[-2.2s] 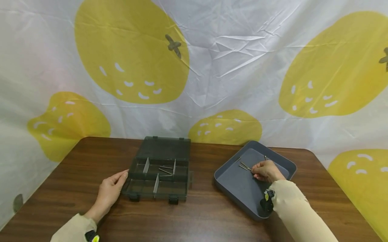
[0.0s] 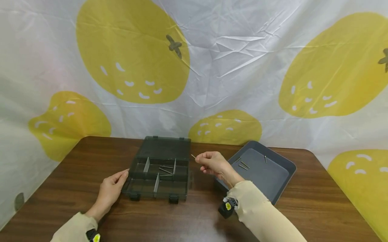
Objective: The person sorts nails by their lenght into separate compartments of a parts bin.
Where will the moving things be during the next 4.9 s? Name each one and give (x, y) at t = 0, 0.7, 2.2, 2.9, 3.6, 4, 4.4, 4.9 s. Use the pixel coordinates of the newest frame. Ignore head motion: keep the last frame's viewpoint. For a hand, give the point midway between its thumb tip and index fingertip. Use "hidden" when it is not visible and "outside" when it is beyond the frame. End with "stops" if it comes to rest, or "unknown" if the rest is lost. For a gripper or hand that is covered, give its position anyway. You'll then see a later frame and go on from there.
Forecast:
short brass nail: (193, 157) (165, 175) (161, 188) (166, 187) stops
right hand: (198, 159) (173, 174) (169, 185) (170, 182) (204, 156) (234, 152) (241, 158) (242, 164)

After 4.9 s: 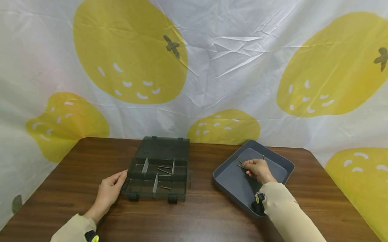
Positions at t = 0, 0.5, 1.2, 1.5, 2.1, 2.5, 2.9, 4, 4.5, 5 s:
short brass nail: (241, 166) (240, 166) (240, 166) (240, 166) (240, 166) (240, 165) (240, 164) (225, 148) (199, 151) (180, 161)
right hand: (241, 163) (242, 164) (241, 165) (241, 166) (241, 166) (241, 166) (241, 165) (227, 149) (203, 152) (186, 162)

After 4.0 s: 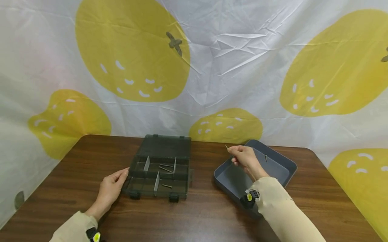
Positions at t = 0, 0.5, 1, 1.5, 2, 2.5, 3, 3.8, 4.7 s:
short brass nail: (227, 147) (201, 150) (182, 160) (171, 170) (166, 178) (164, 183) (163, 186) stops
right hand: (229, 148) (205, 151) (187, 161) (177, 170) (173, 177) (172, 180) (171, 183) (171, 185) (178, 170)

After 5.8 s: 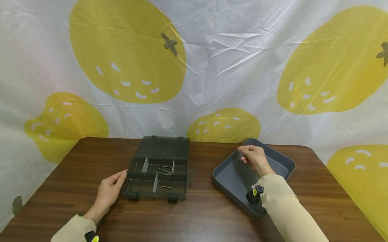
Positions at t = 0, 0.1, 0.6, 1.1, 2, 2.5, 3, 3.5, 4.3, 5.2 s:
brass nail: (243, 162) (243, 162) (243, 162) (243, 162) (243, 162) (242, 161) (243, 161) (245, 159) (242, 150) (211, 145)
right hand: (238, 147) (240, 149) (244, 158) (245, 161) (245, 162) (245, 163) (246, 162) (247, 161) (243, 152) (214, 147)

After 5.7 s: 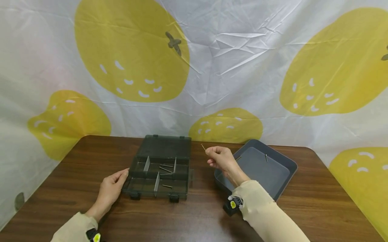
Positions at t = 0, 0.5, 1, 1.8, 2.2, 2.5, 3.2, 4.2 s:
brass nail: (204, 148) (190, 155) (183, 162) (172, 174) (169, 179) (168, 181) (167, 186) (171, 190)
right hand: (208, 150) (196, 157) (189, 163) (179, 174) (178, 178) (177, 180) (176, 184) (176, 185)

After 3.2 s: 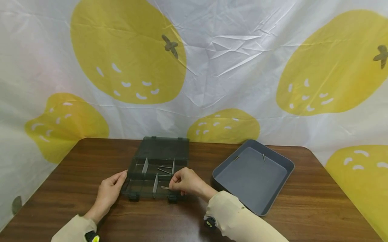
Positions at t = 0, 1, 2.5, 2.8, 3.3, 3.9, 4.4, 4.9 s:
brass nail: (166, 187) (170, 191) (172, 194) stops
right hand: (175, 184) (174, 186) (240, 150) (239, 154) (237, 156) stops

